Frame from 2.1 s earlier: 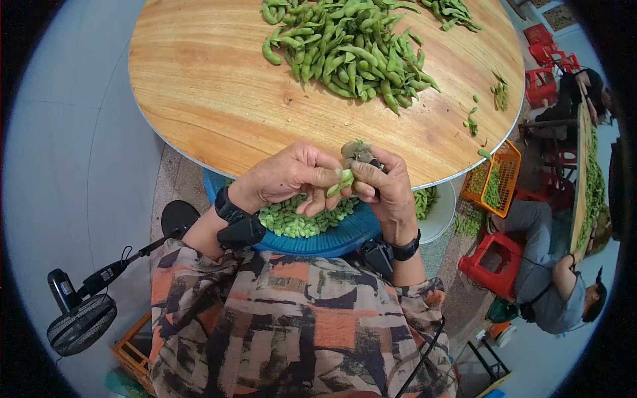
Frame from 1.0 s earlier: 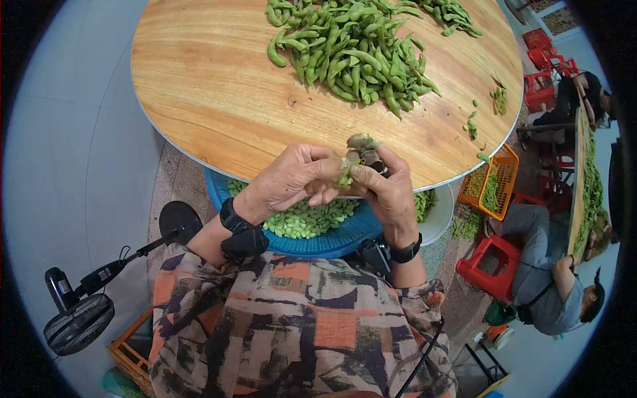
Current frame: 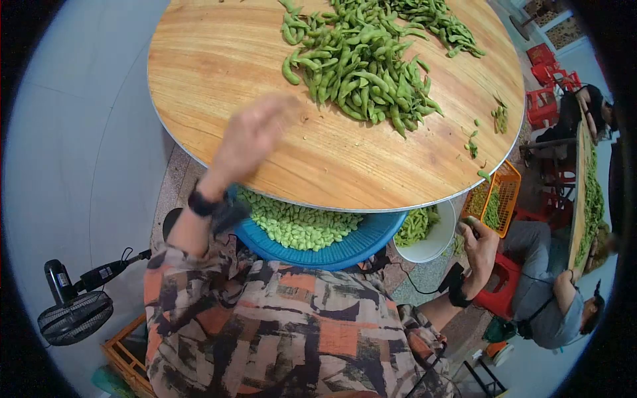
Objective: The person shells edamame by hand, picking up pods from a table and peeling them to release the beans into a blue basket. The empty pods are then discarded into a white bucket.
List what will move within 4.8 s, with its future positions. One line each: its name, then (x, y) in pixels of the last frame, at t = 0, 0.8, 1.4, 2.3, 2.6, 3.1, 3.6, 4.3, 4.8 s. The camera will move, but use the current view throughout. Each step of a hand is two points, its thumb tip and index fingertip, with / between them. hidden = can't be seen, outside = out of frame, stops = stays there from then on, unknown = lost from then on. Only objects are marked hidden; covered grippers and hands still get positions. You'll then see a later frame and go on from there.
pile of green edamame pods: (362, 68) (375, 76) (375, 96) stops
green edamame pod: hidden hidden hidden (288, 105) (295, 119) (361, 178) (359, 181) (354, 185) (340, 164)
left hand: (290, 118)/(293, 101) (330, 69)/(323, 57) (315, 167)/(334, 147) (272, 113)/(275, 105) (279, 131)/(283, 124) (342, 190)/(345, 181) (341, 191)/(337, 185) (348, 188)/(347, 181) (340, 177)/(347, 168)
right hand: (460, 230)/(463, 222) (450, 210)/(450, 200) (405, 205)/(407, 195) (300, 206)/(292, 189) (363, 177)/(356, 162) (368, 189)/(356, 182) (367, 190)/(354, 182) (365, 202)/(362, 189) (346, 188)/(351, 170)

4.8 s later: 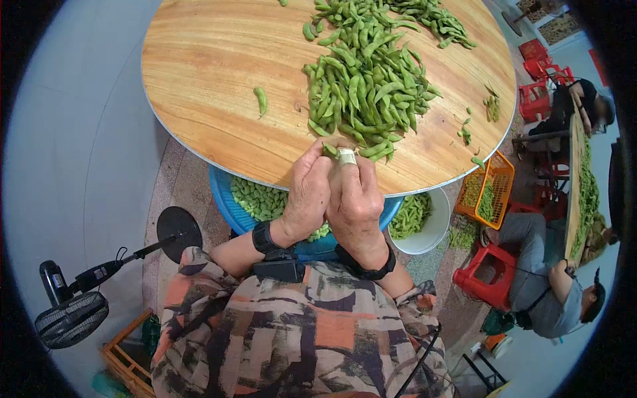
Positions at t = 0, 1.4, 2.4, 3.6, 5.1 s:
green edamame pod: (332, 151) (430, 221) hidden hidden hidden
green edamame pod: (318, 128) (318, 128) (338, 158) (336, 161) hidden
green edamame pod: (261, 100) (261, 100) (261, 100) (261, 100) (299, 122)
left hand: (333, 163)/(340, 154) (307, 147)/(314, 138) (328, 172)/(327, 166) (330, 161)/(346, 158) (296, 137)/(290, 134)
right hand: (339, 174)/(344, 154) (452, 229)/(448, 218) (348, 168)/(338, 172) (338, 181)/(339, 167) (421, 195)/(412, 180)

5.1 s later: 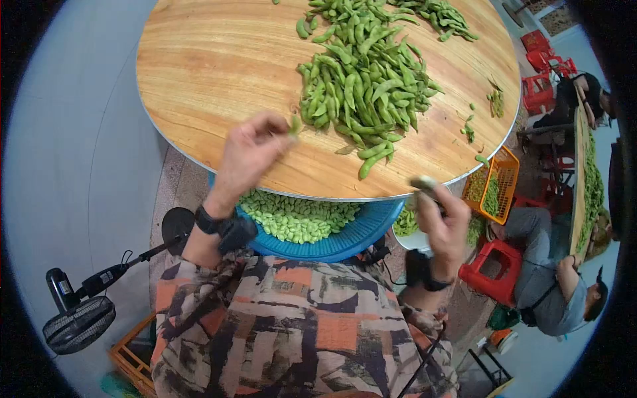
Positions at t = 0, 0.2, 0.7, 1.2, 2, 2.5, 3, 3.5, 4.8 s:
green edamame pod: (295, 125) (342, 168) (347, 175) (347, 180) (336, 166) (340, 176) hidden hidden hidden
green edamame pod: (372, 151) (372, 151) (372, 151) (372, 151) (372, 151) (372, 151) (375, 150) (371, 167) (351, 180)
left hand: (293, 140)/(287, 137) (333, 180)/(328, 171) (340, 189)/(334, 178) (349, 189)/(347, 177) (333, 175)/(356, 163) (338, 186)/(356, 168) (366, 157)/(367, 146) (359, 179)/(361, 167) (343, 176)/(346, 193)
right hand: (423, 198)/(413, 182) (356, 180)/(345, 165) (355, 184)/(341, 176) (355, 200)/(349, 182) (342, 183)/(344, 165) (360, 186)/(361, 171) (462, 222)/(462, 208) (388, 173)/(379, 157) (360, 190)/(355, 177)

